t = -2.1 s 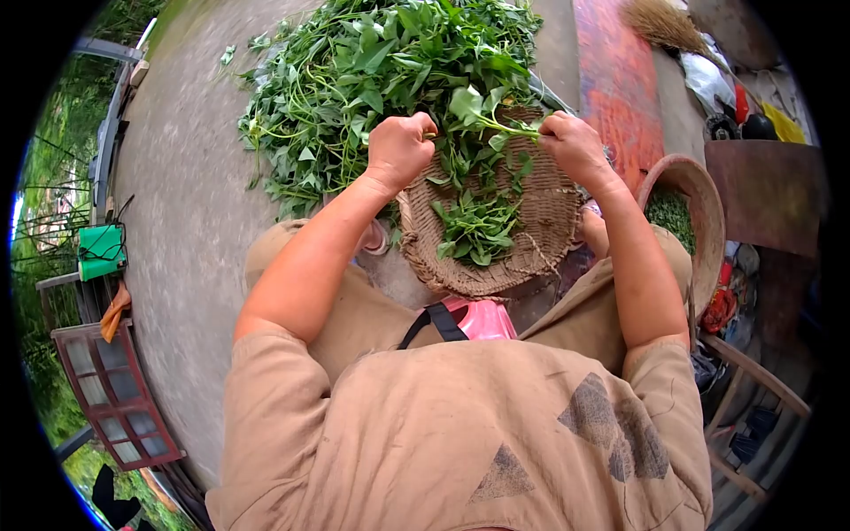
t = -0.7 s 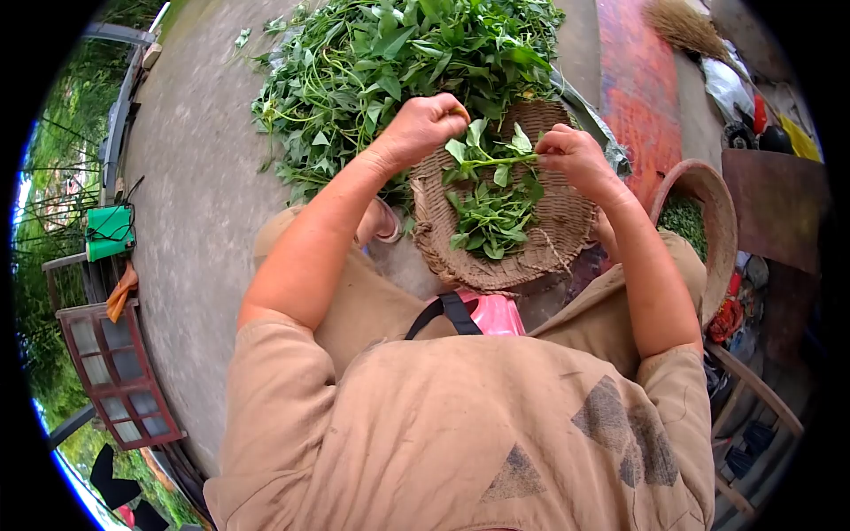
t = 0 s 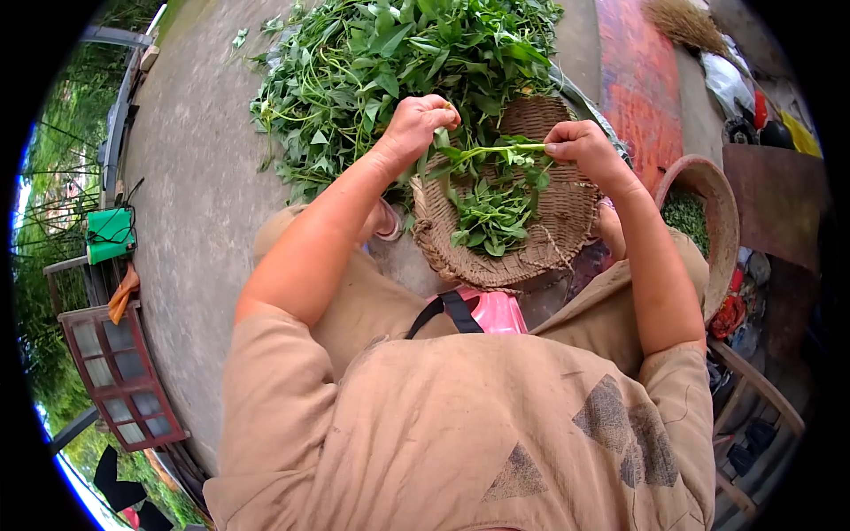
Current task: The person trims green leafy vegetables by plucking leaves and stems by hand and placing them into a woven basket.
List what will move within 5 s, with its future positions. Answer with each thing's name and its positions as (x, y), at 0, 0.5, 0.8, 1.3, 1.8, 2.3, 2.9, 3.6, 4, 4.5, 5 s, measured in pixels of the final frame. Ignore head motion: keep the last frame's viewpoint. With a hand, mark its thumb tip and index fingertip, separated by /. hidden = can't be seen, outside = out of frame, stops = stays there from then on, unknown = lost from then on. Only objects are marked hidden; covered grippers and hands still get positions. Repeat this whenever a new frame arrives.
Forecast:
leafy green sprig: hidden hidden hidden hidden hidden (499, 151) (515, 156) (517, 154) (504, 158) (498, 143) (517, 138)
bunch of plucked green leaves: (438, 141) (457, 186) (429, 178) (413, 124) (383, 143) (438, 188) (451, 188) (453, 185) (453, 186) (457, 169) (422, 136)
left hand: (455, 110)/(458, 120) (481, 157)/(482, 157) (450, 124)/(448, 127) (404, 74)/(416, 75) (400, 87)/(408, 79) (482, 157)/(482, 152) (488, 170)/(490, 166) (493, 155)/(498, 159) (479, 149)/(477, 157) (467, 118)/(469, 127) (433, 86)/(437, 87)
right hand: (548, 147)/(549, 152) (541, 147)/(543, 156) (522, 161)/(524, 159) (511, 198)/(507, 190) (464, 153)/(451, 144) (497, 150)/(486, 141) (556, 141)/(547, 129) (554, 140)/(551, 129) (538, 162)/(538, 152) (525, 144)/(533, 140) (551, 145)/(561, 141)

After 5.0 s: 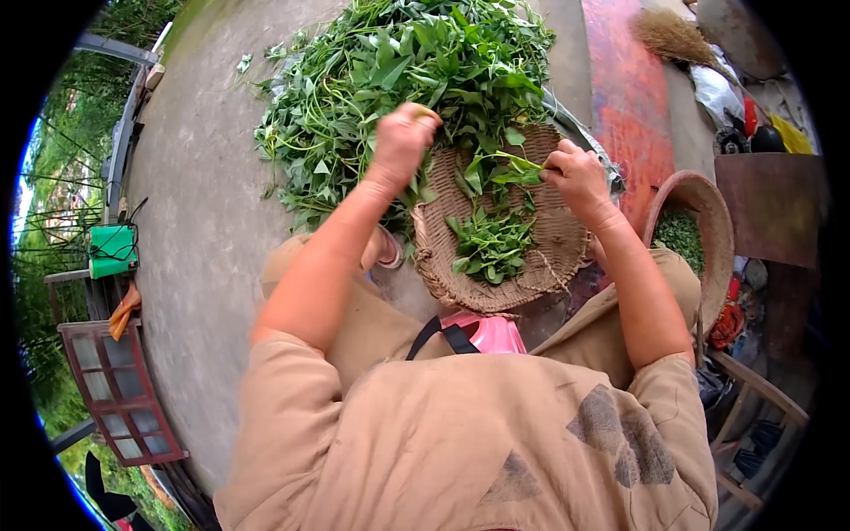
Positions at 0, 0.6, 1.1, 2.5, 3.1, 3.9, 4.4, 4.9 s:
leafy green sprig: (511, 169) (503, 183) (491, 214) hidden hidden hidden hidden hidden
bunch of leafy green sprigs: hidden hidden hidden (512, 153) (504, 193) (522, 186) (499, 182) (535, 187)
bunch of plucked green leaves: (422, 170) (419, 166) (402, 166) (421, 182) (458, 216) (468, 213) (456, 214) (456, 209)
left hand: (432, 122)/(436, 122) (478, 185)/(478, 173) (458, 164)/(449, 153) (438, 137)/(443, 136) (498, 181)/(497, 176) (506, 179)/(508, 178) (496, 176)/(497, 177) (488, 175)/(488, 178)
right hand: (543, 174)/(552, 170) (526, 190)/(529, 189) (517, 220)/(516, 213) (561, 152)/(559, 145) (529, 178)/(525, 168) (534, 153)/(519, 149) (521, 176)/(510, 161) (580, 128)/(575, 126)

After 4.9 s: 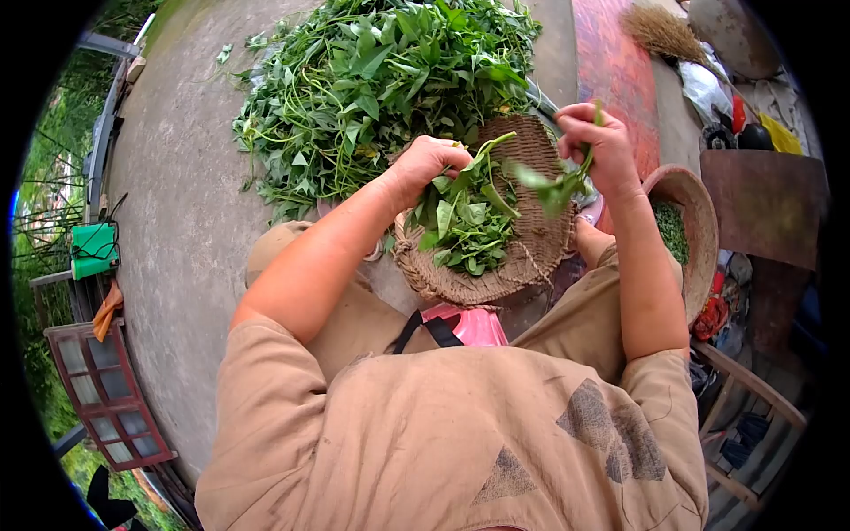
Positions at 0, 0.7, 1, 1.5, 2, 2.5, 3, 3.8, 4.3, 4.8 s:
bunch of leafy green sprigs: (518, 179) (502, 183) (491, 196) (478, 192) (499, 189) (494, 183) (497, 185) (508, 188) (499, 196) (490, 199)
bunch of plucked green leaves: (436, 202) (432, 198) (428, 219) (431, 202) (441, 222) (430, 198) (440, 217) (429, 202) (446, 217) (447, 214)
left hand: (470, 167)/(470, 169) (454, 166)/(454, 163) (480, 178)/(483, 178) (466, 157)/(461, 162) (481, 196)/(477, 189) (452, 154)/(446, 156) (471, 188)/(469, 190) (468, 173)/(463, 167) (496, 180)/(493, 177) (484, 172)/(484, 173)
right hand: (567, 119)/(561, 118) (521, 149)/(523, 152) (500, 170)/(503, 167) (489, 176)/(496, 169) (493, 181)/(501, 178) (503, 162)/(511, 166) (509, 163)/(520, 166) (532, 119)/(517, 151) (504, 133)/(489, 155) (501, 139)/(504, 139)

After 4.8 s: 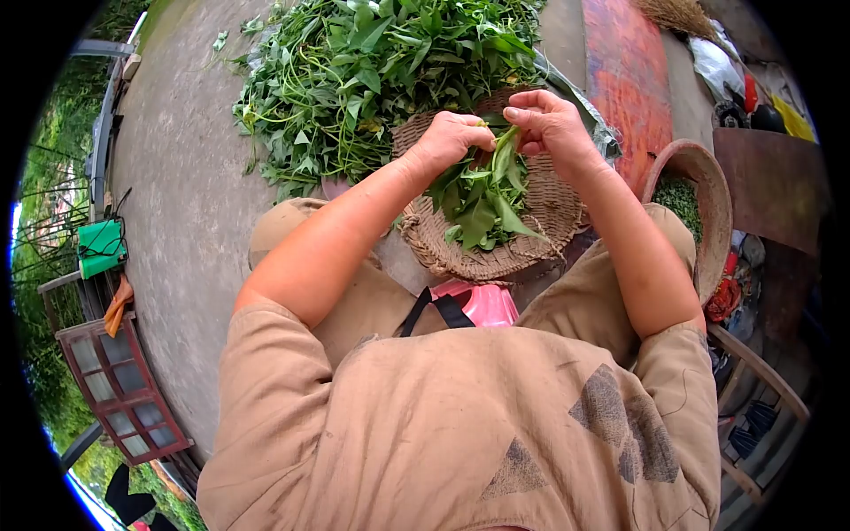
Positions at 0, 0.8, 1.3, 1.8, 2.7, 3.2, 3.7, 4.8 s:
bunch of leafy green sprigs: (499, 170) (484, 172) (469, 188) (456, 173) (474, 168) (473, 146) (505, 113) hidden
bunch of plucked green leaves: (454, 186) (416, 181) (419, 196) (415, 183) (416, 201) (434, 189) (392, 93) (309, 252)
left hand: (492, 142)/(492, 143) (465, 148)/(471, 143) (481, 163)/(488, 163) (481, 149)/(494, 155) (469, 149)/(477, 154) (457, 133)/(450, 143) (333, 57)/(342, 65) (317, 258)/(307, 249)
right hand: (509, 106)/(512, 106) (522, 158)/(518, 151) (515, 149)/(502, 139) (522, 130)/(508, 121) (514, 148)/(510, 140) (498, 147)/(499, 140) (521, 122)/(527, 114) (539, 203)/(533, 188)

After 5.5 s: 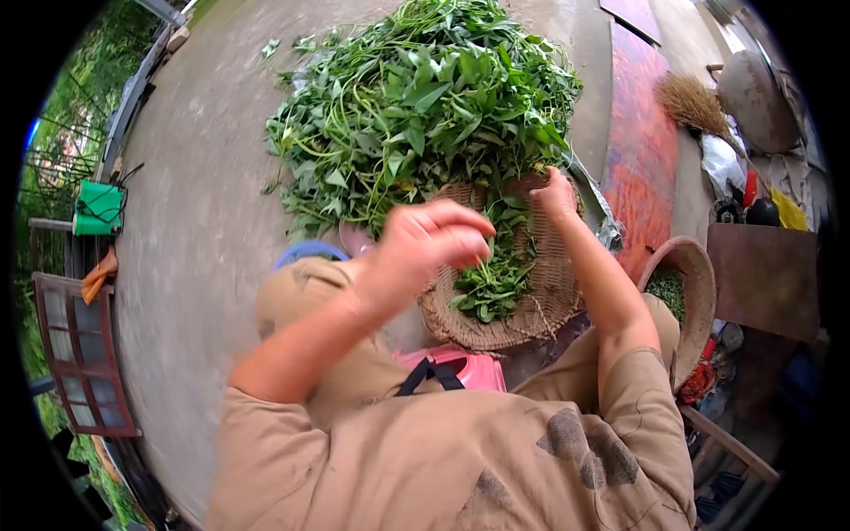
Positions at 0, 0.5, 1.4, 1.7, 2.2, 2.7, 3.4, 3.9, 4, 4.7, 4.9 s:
bunch of plucked green leaves: (321, 269) (328, 250) (328, 250) (328, 250) (328, 250) (328, 250) hidden hidden hidden hidden hidden
handful of leafy vines: hidden (492, 110) (493, 186) (496, 186) (484, 182) (480, 188) (490, 169) (516, 205) stops
left hand: (477, 239)/(488, 231) (489, 234)/(494, 232) (487, 267)/(485, 261) (492, 271)/(489, 262) (492, 272)/(487, 262) (490, 271)/(485, 260) (467, 241)/(462, 238) (479, 219)/(476, 214) (484, 225)/(480, 217) (487, 232)/(484, 228) (487, 225)/(484, 221)
right hand: (535, 193)/(548, 167) (514, 117)/(502, 103) (519, 213)/(527, 217) (535, 196)/(538, 203) (508, 200)/(517, 195) (513, 201)/(509, 208) (518, 200)/(527, 187) (555, 217)/(556, 216) (544, 239)/(545, 240) (519, 237)/(516, 241) (535, 241)/(534, 245)

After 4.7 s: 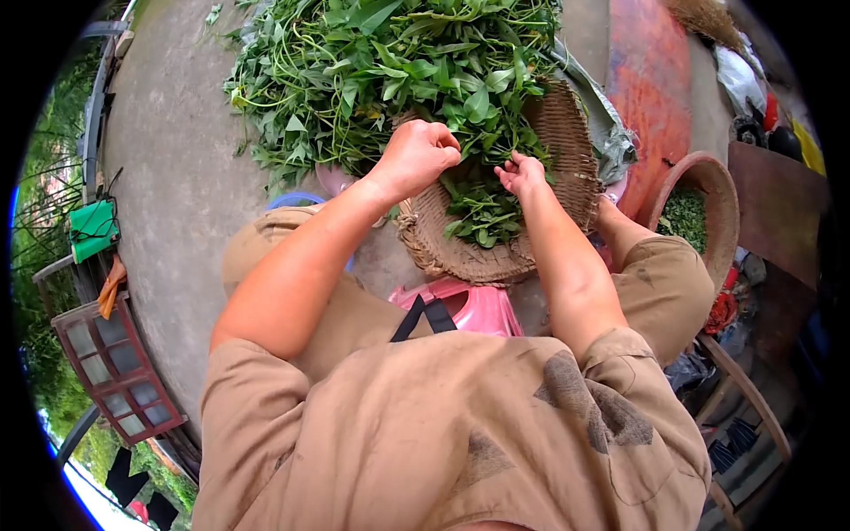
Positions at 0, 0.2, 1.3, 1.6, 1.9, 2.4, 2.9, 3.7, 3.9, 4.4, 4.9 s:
leafy green sprig: (499, 149) (511, 149) (543, 140) (535, 143) (512, 159) (507, 155) (503, 173) (489, 227) hidden hidden hidden
few plucked green leaves: hidden hidden hidden hidden hidden hidden hidden (429, 135) (421, 148) (429, 149) (416, 148)
leafy green sprig: hidden hidden hidden hidden hidden hidden hidden hidden hidden (505, 138) (520, 109)
left hand: (455, 156)/(454, 151) (455, 148)/(454, 142) (473, 177)/(462, 189) (459, 133)/(455, 131) (484, 143)/(487, 139) (471, 135)/(471, 135) (498, 157)/(497, 164) (430, 91)/(442, 103) (433, 95)/(441, 103) (455, 118)/(473, 111) (438, 94)/(450, 96)
right hand: (513, 151)/(510, 157) (531, 155)/(529, 160) (603, 104)/(600, 117) (587, 115)/(588, 127) (540, 131)/(542, 137) (539, 129)/(540, 134) (525, 141)/(524, 142) (516, 244)/(514, 235) (534, 192)/(529, 192) (503, 143)/(506, 142) (526, 128)/(525, 128)

